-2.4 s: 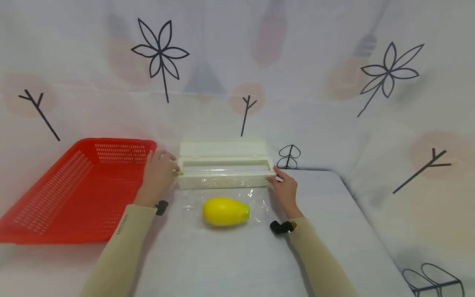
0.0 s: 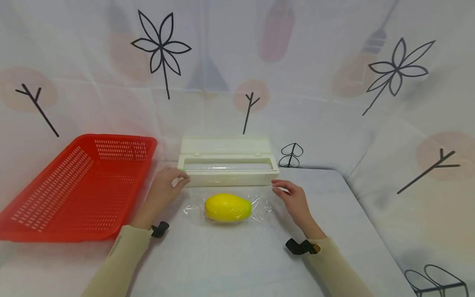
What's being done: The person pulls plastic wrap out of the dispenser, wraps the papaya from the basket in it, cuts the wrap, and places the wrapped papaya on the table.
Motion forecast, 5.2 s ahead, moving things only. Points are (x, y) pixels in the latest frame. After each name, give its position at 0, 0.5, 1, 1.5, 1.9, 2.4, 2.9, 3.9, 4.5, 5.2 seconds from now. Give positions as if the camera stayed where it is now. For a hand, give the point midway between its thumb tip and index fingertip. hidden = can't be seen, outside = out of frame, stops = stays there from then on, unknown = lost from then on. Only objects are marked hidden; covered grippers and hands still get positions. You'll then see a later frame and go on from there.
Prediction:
yellow papaya: (228, 208) (228, 208) (228, 208) (229, 209) (229, 208) (230, 208) (231, 207) (233, 206) (235, 204) (235, 202)
clear plastic wrap sheet: (228, 208) (228, 208) (228, 208) (236, 209) (237, 209) (235, 207) (233, 208) (240, 216) stops
left hand: (195, 179) (190, 194) (190, 206) (229, 207) (230, 209) (232, 209) (232, 208) (233, 203) (230, 205) (241, 237)
right hand: (280, 187) (280, 207) (279, 217) (280, 215) (286, 215) (269, 200) (251, 211) (252, 207) (247, 209) (247, 212)

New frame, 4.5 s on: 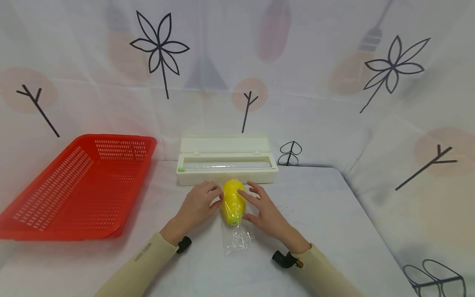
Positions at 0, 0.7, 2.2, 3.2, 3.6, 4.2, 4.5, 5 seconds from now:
clear plastic wrap sheet: (235, 214) (236, 211) (233, 201) (233, 202) (232, 201) (238, 200) stops
left hand: (229, 203) (240, 234) (237, 194) (233, 194) (239, 198) (241, 201) (240, 204) (233, 195)
right hand: (246, 207) (247, 210) (246, 198) (246, 198) (247, 199) (265, 195) (262, 191) (254, 204)

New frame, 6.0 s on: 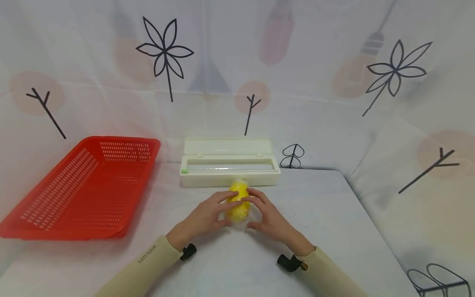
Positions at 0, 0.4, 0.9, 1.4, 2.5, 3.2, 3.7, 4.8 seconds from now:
left hand: (243, 215) (249, 216) (249, 209) (252, 210) (251, 211) (254, 212) (249, 202) (244, 200)
right hand: (251, 215) (249, 215) (254, 217) (255, 212) (254, 216) (252, 199) (249, 202) (247, 200)

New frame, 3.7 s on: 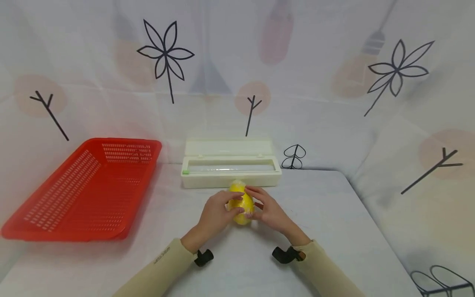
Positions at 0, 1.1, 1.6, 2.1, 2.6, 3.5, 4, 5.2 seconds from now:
left hand: (249, 203) (244, 201) (245, 200) (235, 197) (236, 199) (236, 199) (234, 199) (236, 204)

